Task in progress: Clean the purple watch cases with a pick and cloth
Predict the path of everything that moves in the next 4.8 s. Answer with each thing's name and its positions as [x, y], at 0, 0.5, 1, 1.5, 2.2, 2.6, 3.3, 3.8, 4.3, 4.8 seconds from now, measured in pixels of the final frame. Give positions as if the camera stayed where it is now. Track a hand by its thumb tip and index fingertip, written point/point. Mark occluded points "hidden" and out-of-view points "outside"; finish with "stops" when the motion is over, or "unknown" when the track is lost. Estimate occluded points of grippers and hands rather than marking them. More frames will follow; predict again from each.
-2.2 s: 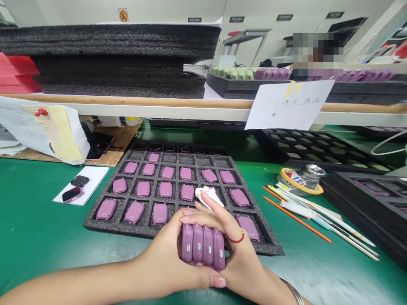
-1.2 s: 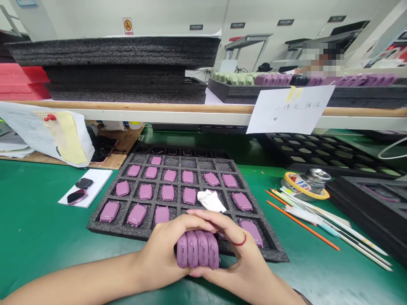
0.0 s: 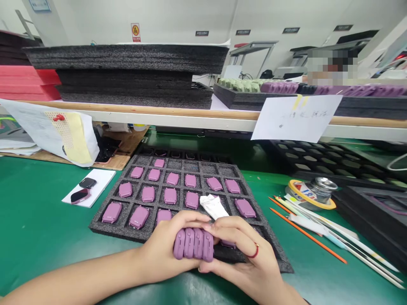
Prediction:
stack of purple watch cases: [194, 245] [190, 239] [186, 232] [188, 230] stops
orange plastic pick: [308, 236] [308, 236] [308, 236] [326, 281] outside [367, 173] [266, 226] [273, 237] [268, 234] [256, 226]
left hand: [207, 264]/[207, 221] [216, 274]/[204, 232] [205, 253]/[201, 220] [201, 246]/[202, 220] [203, 246]/[201, 221] [203, 249]/[201, 222] [208, 253]/[203, 222] [207, 250]/[203, 225] stops
right hand: [201, 265]/[205, 230] [210, 253]/[209, 252] [226, 232]/[221, 216] [332, 233]/[312, 227] [358, 196]/[349, 196] [317, 164]/[312, 168] [224, 224]/[219, 233] [218, 230]/[215, 238] [216, 227]/[214, 237] [216, 225]/[214, 236]

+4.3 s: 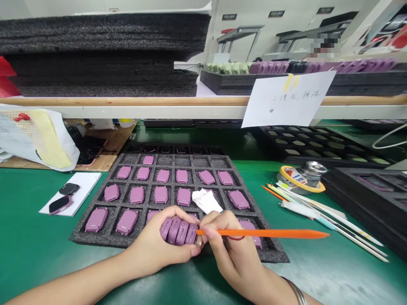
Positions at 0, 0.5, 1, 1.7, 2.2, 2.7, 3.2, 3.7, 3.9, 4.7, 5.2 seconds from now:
orange plastic pick: [263, 234] [249, 225] [267, 233] [253, 225] [256, 227] [260, 229] [294, 185] [270, 215] stops
small white cleaning pad: [298, 209] [298, 209] [298, 209] [298, 209] [298, 209] [298, 209] [300, 209] [303, 208] [279, 208] [211, 237] [212, 236]
right hand: [207, 229]/[205, 241] [208, 226]/[205, 239] [212, 227]/[207, 238] [205, 224]/[205, 240] [206, 226]/[206, 241] [207, 227]/[207, 244] [257, 195]/[264, 216] [292, 201]/[291, 202] [267, 203]/[265, 199] [201, 236]/[196, 241] [201, 237]/[196, 242]

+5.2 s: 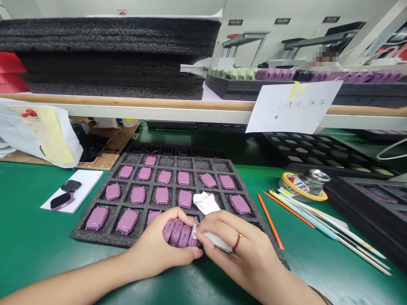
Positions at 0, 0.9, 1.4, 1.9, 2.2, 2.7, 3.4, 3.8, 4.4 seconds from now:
crumpled white cloth: [206, 202] [206, 202] [206, 202] [206, 202] [206, 202] [206, 202] [198, 237] [195, 228] [204, 228]
small white cleaning pad: [214, 240] [220, 245] [214, 242] [201, 239] [202, 236] [268, 202] [291, 218] stops
right hand: [202, 239]/[197, 244] [207, 238]/[204, 241] [208, 235]/[202, 240] [207, 237]/[199, 242] [207, 238]/[199, 243] [254, 197]/[251, 200] [202, 230]/[198, 233] [206, 227]/[197, 228] [205, 227]/[204, 232]

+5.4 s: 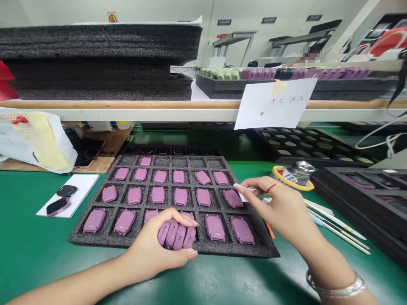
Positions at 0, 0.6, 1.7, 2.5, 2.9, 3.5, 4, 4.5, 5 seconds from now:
stack of purple watch cases: [176, 236] [174, 234] [175, 234] [170, 268] [166, 277] [174, 253] [167, 246] [168, 246] [173, 248]
crumpled white cloth: [242, 192] [266, 216] stops
white and yellow toothbrush: hidden [289, 194] [218, 250] [297, 211] [294, 229] stops
left hand: [195, 255]/[189, 231] [192, 246]/[186, 227] [196, 255]/[191, 216] [201, 300]/[188, 247] outside/[181, 251] outside/[168, 198] [188, 268]/[182, 223] [194, 284]/[180, 222] [193, 295]/[186, 231]
right hand: [241, 187]/[241, 190] [290, 197]/[298, 201] [236, 257]/[222, 250] [277, 205]/[272, 197] outside/[156, 214] [158, 270]/[161, 194] [160, 260]/[155, 201] [155, 263]/[164, 188] [155, 266]/[167, 187]

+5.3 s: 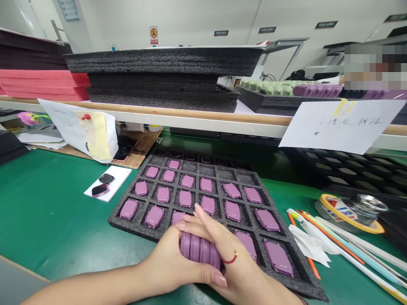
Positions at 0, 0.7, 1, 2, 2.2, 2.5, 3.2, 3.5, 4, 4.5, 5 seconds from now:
stack of purple watch cases: [200, 251] [199, 255] [193, 244] [192, 241] [190, 240] [191, 238] [193, 246] [192, 244] [189, 242] [189, 238] [183, 239]
purple watch case: hidden hidden [207, 246] [201, 241] [200, 241] [201, 238] [201, 247] [200, 245] [199, 242] [198, 238] [205, 246]
clear protective film: hidden hidden hidden hidden hidden [202, 238] [245, 194] [229, 214] [200, 241] hidden hidden
left hand: [234, 290]/[222, 237] [220, 277]/[221, 245] [204, 241]/[208, 227] [188, 219]/[205, 228] [188, 218]/[207, 229] [191, 214]/[207, 236] [188, 219]/[208, 230] [187, 218]/[208, 231] [187, 216]/[205, 228] [192, 212]/[207, 239] [191, 217]/[205, 233]
right hand: [189, 276]/[200, 208] [245, 222]/[237, 235] [209, 265]/[219, 254] unknown

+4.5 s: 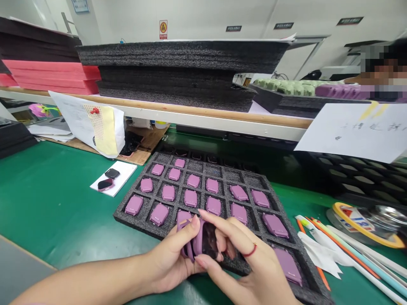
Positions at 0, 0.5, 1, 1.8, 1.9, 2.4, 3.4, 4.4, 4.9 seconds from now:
stack of purple watch cases: [197, 239] [191, 240] [191, 233] [197, 239] [196, 237] [196, 240] [196, 241] [185, 238] [185, 238]
purple watch case: [207, 240] [215, 249] [241, 209] [234, 220] [234, 220] [234, 220] [234, 220] [234, 220] hidden
purple watch case: hidden [198, 239] [197, 234] [204, 238] [203, 238] [203, 242] [203, 241] [203, 242] [207, 242]
clear protective film: hidden hidden hidden [204, 238] [204, 239] [236, 205] [204, 241] hidden hidden
left hand: [202, 213]/[215, 241] [200, 218]/[213, 235] [208, 229]/[206, 221] [200, 211]/[211, 237] [199, 210]/[212, 236] [198, 211]/[218, 232] [200, 213]/[212, 235] [206, 216]/[209, 239] [202, 212]/[217, 236]
right hand: [205, 247]/[200, 212] [207, 254]/[208, 221] [237, 220]/[234, 199] [205, 250]/[213, 252] [211, 240]/[214, 246] [251, 219]/[255, 213] [218, 264]/[203, 257] [200, 258]/[202, 215] [204, 255]/[203, 221]

